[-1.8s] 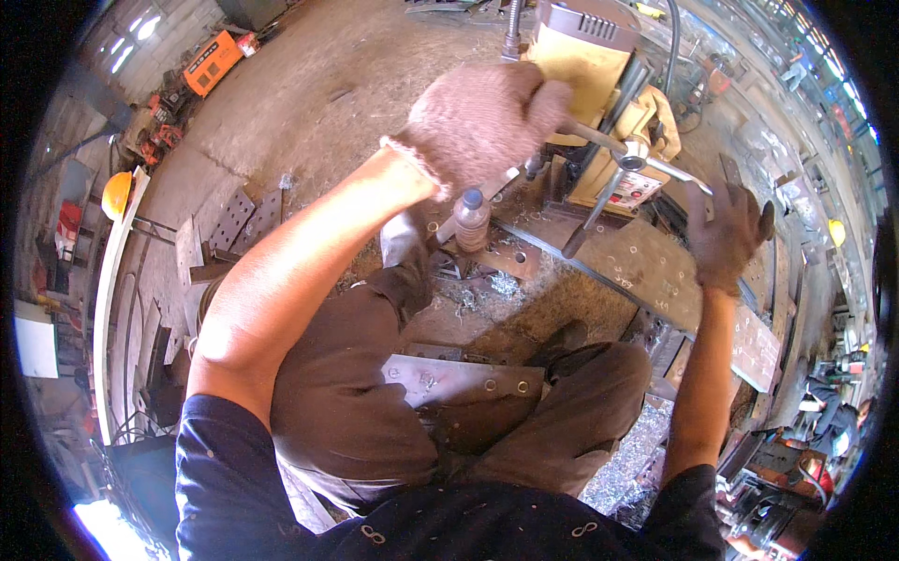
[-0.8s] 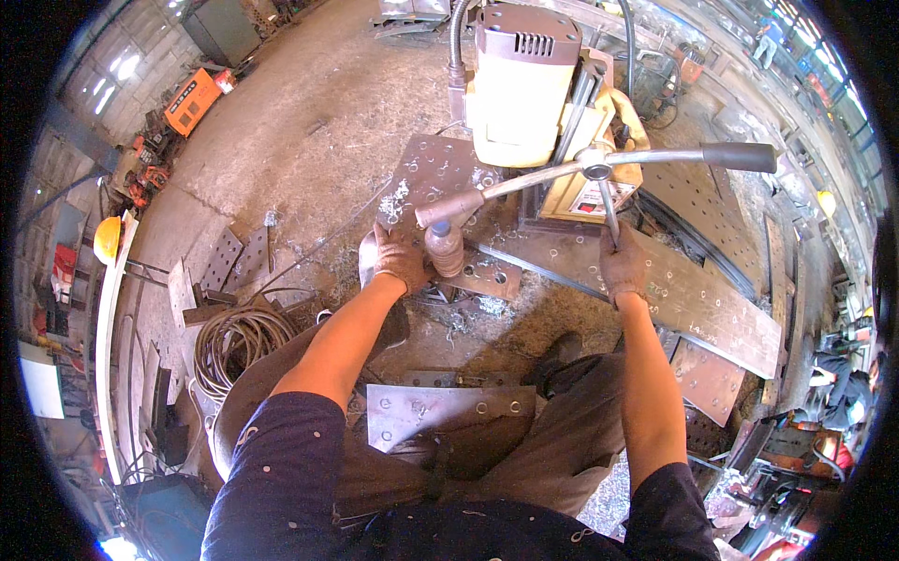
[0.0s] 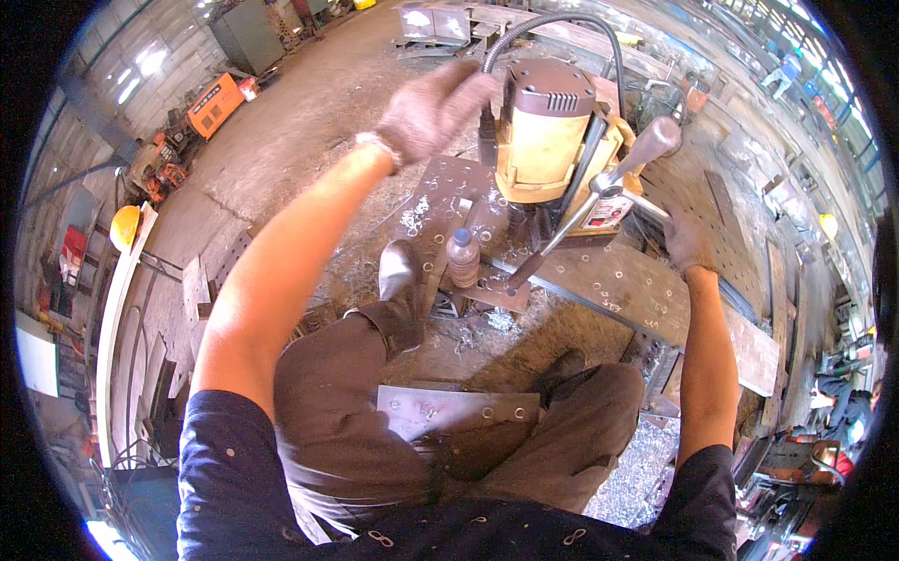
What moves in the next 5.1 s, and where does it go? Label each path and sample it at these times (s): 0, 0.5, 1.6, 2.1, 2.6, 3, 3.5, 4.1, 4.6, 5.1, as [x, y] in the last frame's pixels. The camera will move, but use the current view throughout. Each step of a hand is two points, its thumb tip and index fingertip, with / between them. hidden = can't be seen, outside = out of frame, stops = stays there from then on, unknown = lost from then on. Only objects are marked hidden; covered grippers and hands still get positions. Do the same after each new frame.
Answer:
yellow magnetic drill press: [569, 161] [567, 159] [565, 157] [562, 156] [564, 158] [566, 159] [564, 159] [562, 155] [547, 189] [568, 137]
plastic coolant bottle: [462, 259] [462, 259] [462, 259] [462, 259] [462, 259] [462, 259] [462, 259] [462, 259] [470, 274] [470, 292]
left hand: [487, 85]/[475, 66] [500, 112]/[487, 113] [497, 112]/[487, 108] [495, 114]/[485, 111] [498, 113]/[488, 108] [499, 113]/[488, 109] [500, 115]/[489, 113] [500, 117]/[491, 113] [619, 131]/[576, 124] [610, 183]/[560, 177]
right hand: [668, 225]/[669, 209] [670, 229]/[671, 213] [691, 214]/[691, 226] [662, 196]/[635, 200] [664, 195]/[632, 201] [666, 196]/[634, 201] [668, 197]/[639, 201] [624, 161]/[647, 134] [441, 284]/[491, 246] [451, 289]/[471, 268]

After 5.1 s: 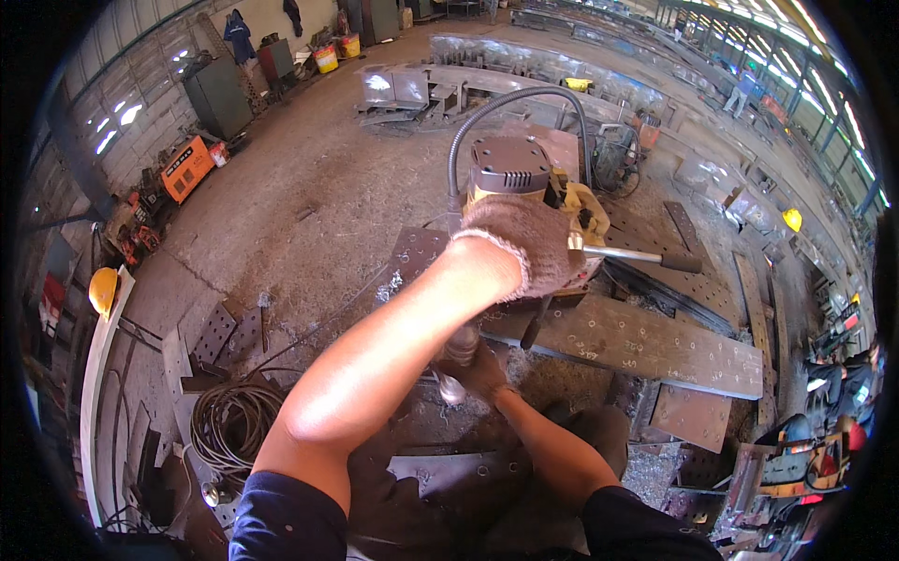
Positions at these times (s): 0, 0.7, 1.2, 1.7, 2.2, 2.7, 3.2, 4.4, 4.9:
yellow magnetic drill press: [541, 213] [565, 250] [554, 274] [554, 280] [549, 284] [545, 284] stops
plastic coolant bottle: [457, 359] [495, 392] [491, 392] [495, 380] [489, 389] stops
left hand: [582, 254]/[535, 250] [552, 260]/[524, 249] [566, 264]/[523, 276] [569, 263]/[523, 283] [570, 264]/[519, 278] stops
right hand: [438, 358]/[455, 335] [494, 368]/[484, 379] [492, 367]/[481, 379] [489, 371]/[491, 362] [481, 376]/[482, 375] [477, 380]/[477, 378] [487, 372]/[480, 379] stops

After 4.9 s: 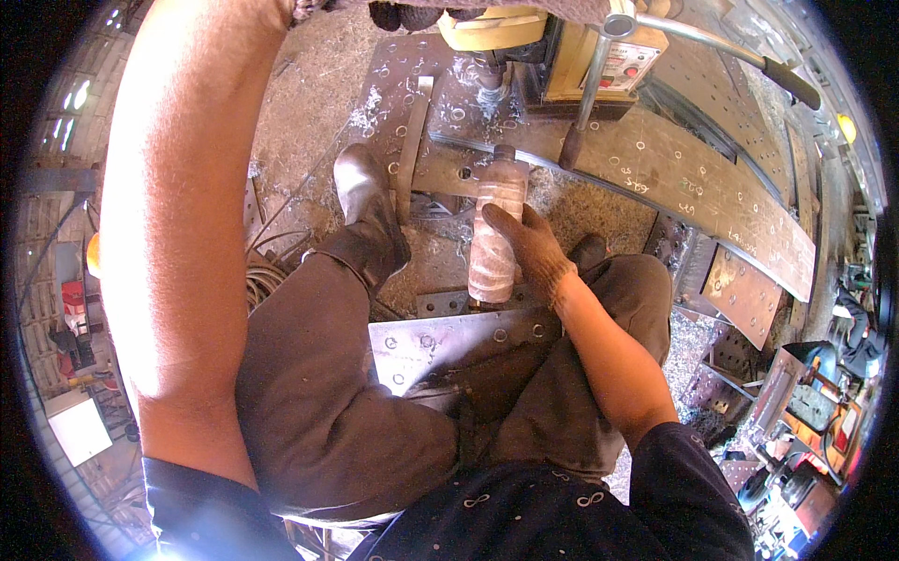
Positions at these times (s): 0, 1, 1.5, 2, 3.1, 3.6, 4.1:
yellow magnetic drill press: [559, 39] [555, 40] [539, 31] [542, 27] [551, 26] stops
plastic coolant bottle: [497, 227] [547, 215] [709, 181] hidden [716, 199] stops
flat metal strip: [412, 146] [412, 146] [412, 146] [412, 146] [416, 125] [405, 129] [466, 144]
left hand: [633, 7]/[525, 25] [627, 11]/[524, 29] [592, 25]/[499, 29] outside [414, 192]/[401, 166] [405, 171]/[394, 176] [477, 186]/[475, 193]
right hand: [487, 207]/[486, 208] [542, 206]/[557, 191] [696, 164]/[718, 174] [596, 20]/outside [602, 120]/[632, 77] [598, 117]/[627, 69] [599, 115]/[626, 69]

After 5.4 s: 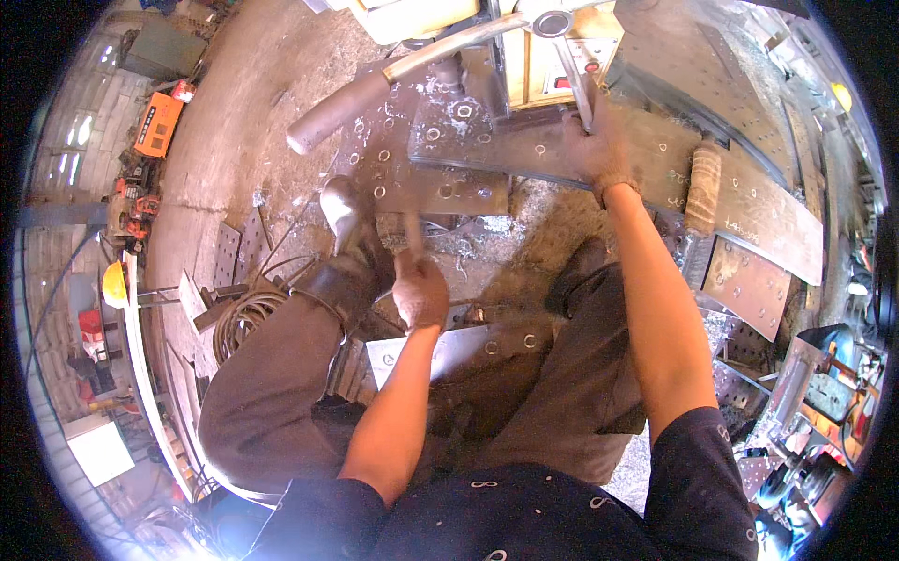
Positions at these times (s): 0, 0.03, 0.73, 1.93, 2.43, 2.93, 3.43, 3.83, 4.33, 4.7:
yellow magnetic drill press: [508, 31] [508, 32] [499, 28] outside [519, 14] [520, 18] [526, 15] [542, 13] [518, 21] [519, 23]
flat metal strip: [413, 229] [424, 229] [376, 155] [359, 249] hidden hidden hidden hidden hidden hidden
left hand: [425, 258]/[419, 253] [431, 258]/[424, 251] [393, 177]/[380, 182] outside [384, 54]/[369, 96] [394, 14]/[382, 23] [403, 16]/[388, 19] [410, 14]/[404, 23] [391, 21]/[387, 30] [397, 22]/[387, 26]
right hand: [567, 115]/[584, 75] [569, 113]/[587, 73] [562, 114]/[578, 75] [714, 71]/[706, 54] [577, 98]/[604, 89] [671, 53]/[674, 46] [685, 37]/[690, 27] [699, 47]/[699, 20] [649, 1]/[634, 17] outside/[634, 19]

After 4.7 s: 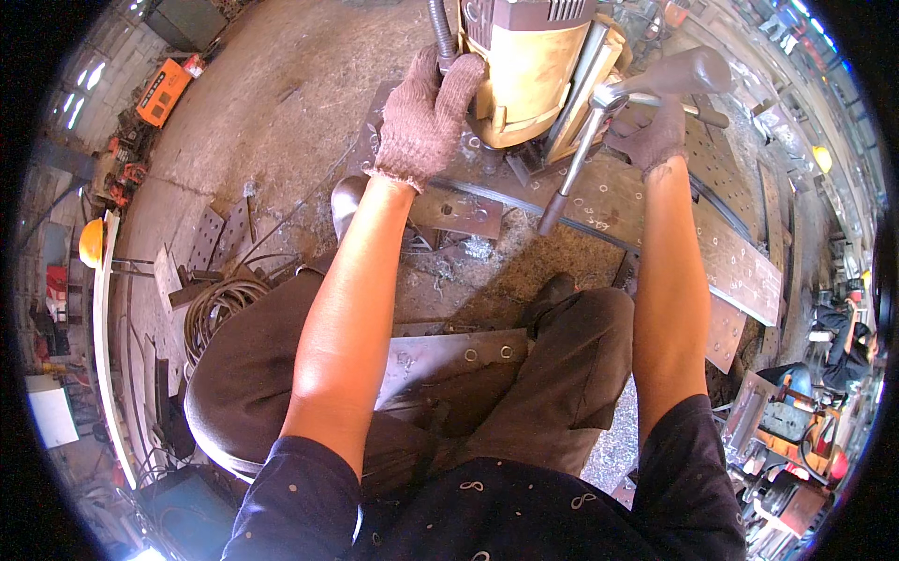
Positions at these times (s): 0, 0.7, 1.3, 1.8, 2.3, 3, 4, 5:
yellow magnetic drill press: [551, 81] [551, 81] [544, 80] [538, 78] [550, 74] [550, 74] [555, 61] [532, 66]
plastic coolant bottle: hidden hidden [666, 212] [649, 243] [527, 284] [421, 256] [422, 244] [458, 286]
left hand: [478, 63]/[456, 60] [477, 63]/[457, 61] [468, 67]/[439, 60] [459, 75]/[434, 75] [464, 280]/[479, 255] [447, 260]/[418, 247] [446, 246]/[432, 238] [471, 289]/[462, 283]
right hand: [656, 78]/[639, 91] [657, 78]/[630, 88] [645, 197]/[685, 193] [655, 246]/[641, 246] [464, 317]/[508, 282] [564, 36]/outside [488, 67]/[511, 66] [535, 56]/[535, 69]

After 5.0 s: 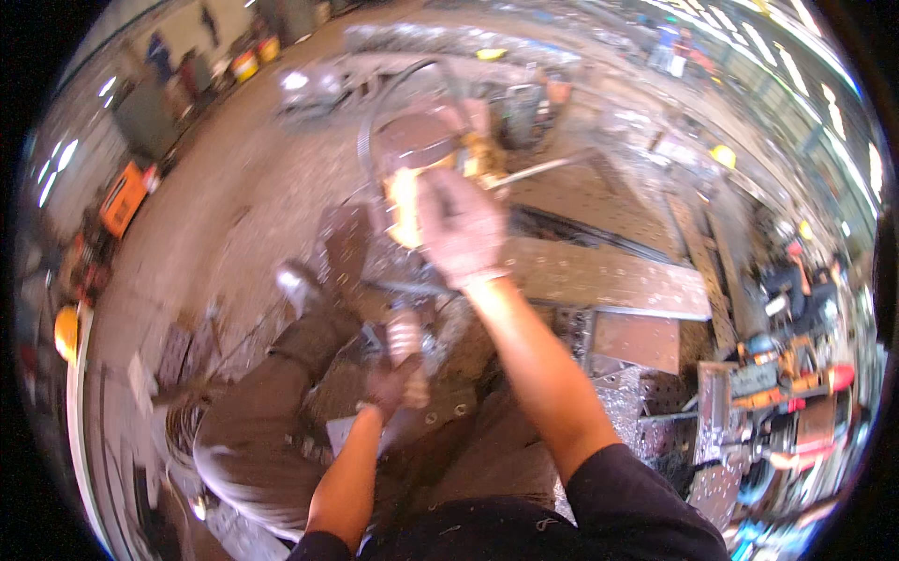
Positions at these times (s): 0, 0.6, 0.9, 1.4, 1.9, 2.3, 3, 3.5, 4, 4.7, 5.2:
yellow magnetic drill press: [428, 182] [442, 184] [438, 187] [437, 185] [437, 181] [460, 178] stops
plastic coolant bottle: [407, 356] [420, 368] [419, 370] [409, 349] [404, 349] [389, 349] stops
left hand: [417, 356]/[411, 357] [427, 360]/[427, 368] [426, 361]/[428, 368] [421, 361]/[410, 348] [415, 360]/[407, 356] [397, 356]/[386, 342] [395, 362]/[386, 354] [394, 364]/[388, 357] [391, 361]/[383, 351] [395, 361]/[387, 355] [397, 361]/[390, 356]
right hand: [418, 183]/[421, 189] [448, 178]/[447, 175] [444, 181]/[443, 178] [430, 187]/[433, 179] [423, 188]/[424, 186] [418, 185]/[426, 175] [389, 190]/[400, 189] [393, 194]/[406, 192] [395, 193]/[406, 191] [394, 197]/[406, 196] [391, 198]/[401, 198]

